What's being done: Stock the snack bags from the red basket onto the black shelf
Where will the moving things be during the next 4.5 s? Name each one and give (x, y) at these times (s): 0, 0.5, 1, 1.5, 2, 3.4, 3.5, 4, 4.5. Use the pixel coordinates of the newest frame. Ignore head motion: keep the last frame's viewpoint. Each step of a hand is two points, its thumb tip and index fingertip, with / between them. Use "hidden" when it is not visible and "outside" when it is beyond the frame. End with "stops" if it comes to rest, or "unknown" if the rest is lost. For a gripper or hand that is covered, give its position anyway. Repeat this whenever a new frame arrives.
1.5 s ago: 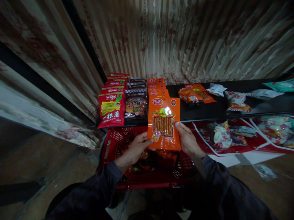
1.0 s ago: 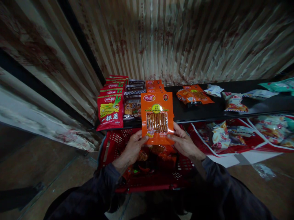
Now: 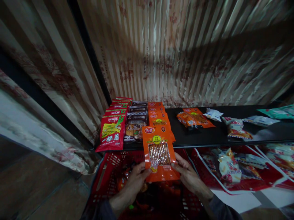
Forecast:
orange snack stick packet: (159, 153) (163, 158) (164, 157) (169, 149) (166, 132) (162, 130) stops
left hand: (156, 168)/(157, 167) (159, 173)/(161, 174) (159, 172)/(161, 174) (166, 162)/(163, 161) (160, 144)/(153, 135) (164, 133)/(160, 125) stops
right hand: (171, 163)/(165, 151) (175, 164)/(167, 157) (176, 161)/(167, 156) (180, 155)/(173, 151) (175, 135)/(172, 135) (171, 133)/(170, 131) (171, 131)/(170, 128) (167, 124)/(166, 120) (167, 125)/(168, 118)

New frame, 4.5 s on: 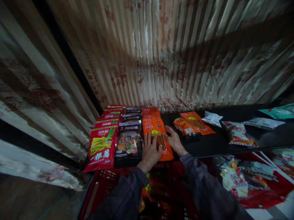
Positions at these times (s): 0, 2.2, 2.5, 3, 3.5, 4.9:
left hand: (159, 146)/(156, 135) (154, 136)/(147, 128) (153, 134)/(146, 127) (153, 134)/(146, 126) (154, 134)/(146, 127) (155, 133)/(149, 125)

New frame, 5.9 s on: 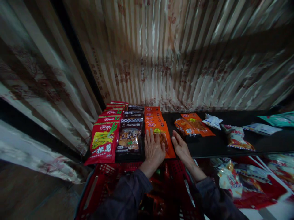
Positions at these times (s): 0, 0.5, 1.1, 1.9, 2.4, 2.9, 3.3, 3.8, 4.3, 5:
left hand: (161, 144)/(157, 133) (159, 149)/(153, 139) (159, 149)/(152, 138) (157, 144)/(149, 134) (155, 140)/(148, 131) (154, 134)/(148, 126) (153, 135)/(147, 127) (153, 134)/(147, 126) (153, 135)/(148, 126) (155, 140)/(150, 132)
right hand: (172, 135)/(172, 130) (168, 136)/(168, 132) (166, 136)/(167, 132) (164, 134)/(165, 130) (165, 136)/(166, 129) (164, 137)/(165, 128) stops

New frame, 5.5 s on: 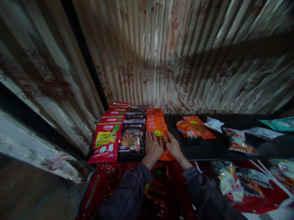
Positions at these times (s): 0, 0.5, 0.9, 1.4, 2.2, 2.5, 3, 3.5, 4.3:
left hand: (159, 142)/(153, 133) (159, 141)/(152, 132) (157, 134)/(151, 127) (156, 131)/(149, 124) (155, 131)/(149, 123) (155, 131)/(149, 124) (157, 135)/(151, 126) (158, 142)/(152, 134) (158, 142)/(150, 134)
right hand: (165, 138)/(165, 131) (164, 137)/(164, 131) (165, 130)/(165, 126) (166, 124)/(165, 123) (166, 124)/(165, 123) (167, 124)/(166, 123) (176, 130)/(171, 127) (172, 131)/(168, 127) (162, 138)/(161, 132)

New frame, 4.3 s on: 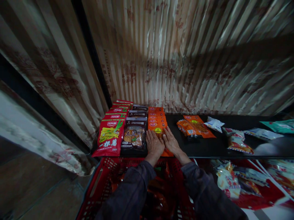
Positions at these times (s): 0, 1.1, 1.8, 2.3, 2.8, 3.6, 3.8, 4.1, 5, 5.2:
orange snack stick packet: (160, 138) (160, 138) (160, 137) (160, 137) (159, 138) (159, 156) stops
left hand: (159, 139)/(151, 131) (158, 138)/(152, 130) (158, 137)/(152, 130) (157, 137)/(154, 129) (158, 139)/(156, 132) (151, 169)/(157, 165) (145, 182)/(149, 176) (145, 181)/(146, 169) (141, 171)/(138, 174) (142, 175)/(139, 180)
right hand: (162, 135)/(162, 129) (166, 130)/(166, 127) (164, 130)/(165, 128) (164, 133)/(165, 126) (161, 135)/(159, 129) (167, 165)/(160, 157) (159, 180)/(153, 173) (161, 181)/(157, 170) (163, 181)/(162, 184) (163, 185)/(161, 183)

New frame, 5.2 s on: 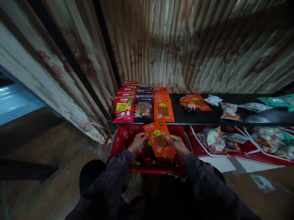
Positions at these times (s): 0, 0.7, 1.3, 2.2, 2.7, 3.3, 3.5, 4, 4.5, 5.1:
orange snack stick packet: (159, 139) (159, 142) (159, 135) (157, 123) (157, 118) (158, 118) (158, 118) (158, 121) (152, 119) (160, 131)
left hand: (151, 134)/(148, 138) (151, 131)/(150, 136) (152, 128)/(150, 133) (152, 122)/(153, 123) (156, 129)/(154, 122) (156, 129)/(152, 120) (153, 129)/(144, 115) (158, 131)/(154, 120) (152, 126)/(154, 126) (157, 130)/(158, 132)
right hand: (166, 137)/(164, 139) (167, 134)/(165, 135) (166, 128)/(165, 130) (164, 132)/(161, 130) (164, 131)/(162, 127) (164, 129)/(162, 125) (164, 130)/(162, 126) (162, 135)/(159, 129) (154, 147)/(154, 131) (172, 122)/(170, 120)

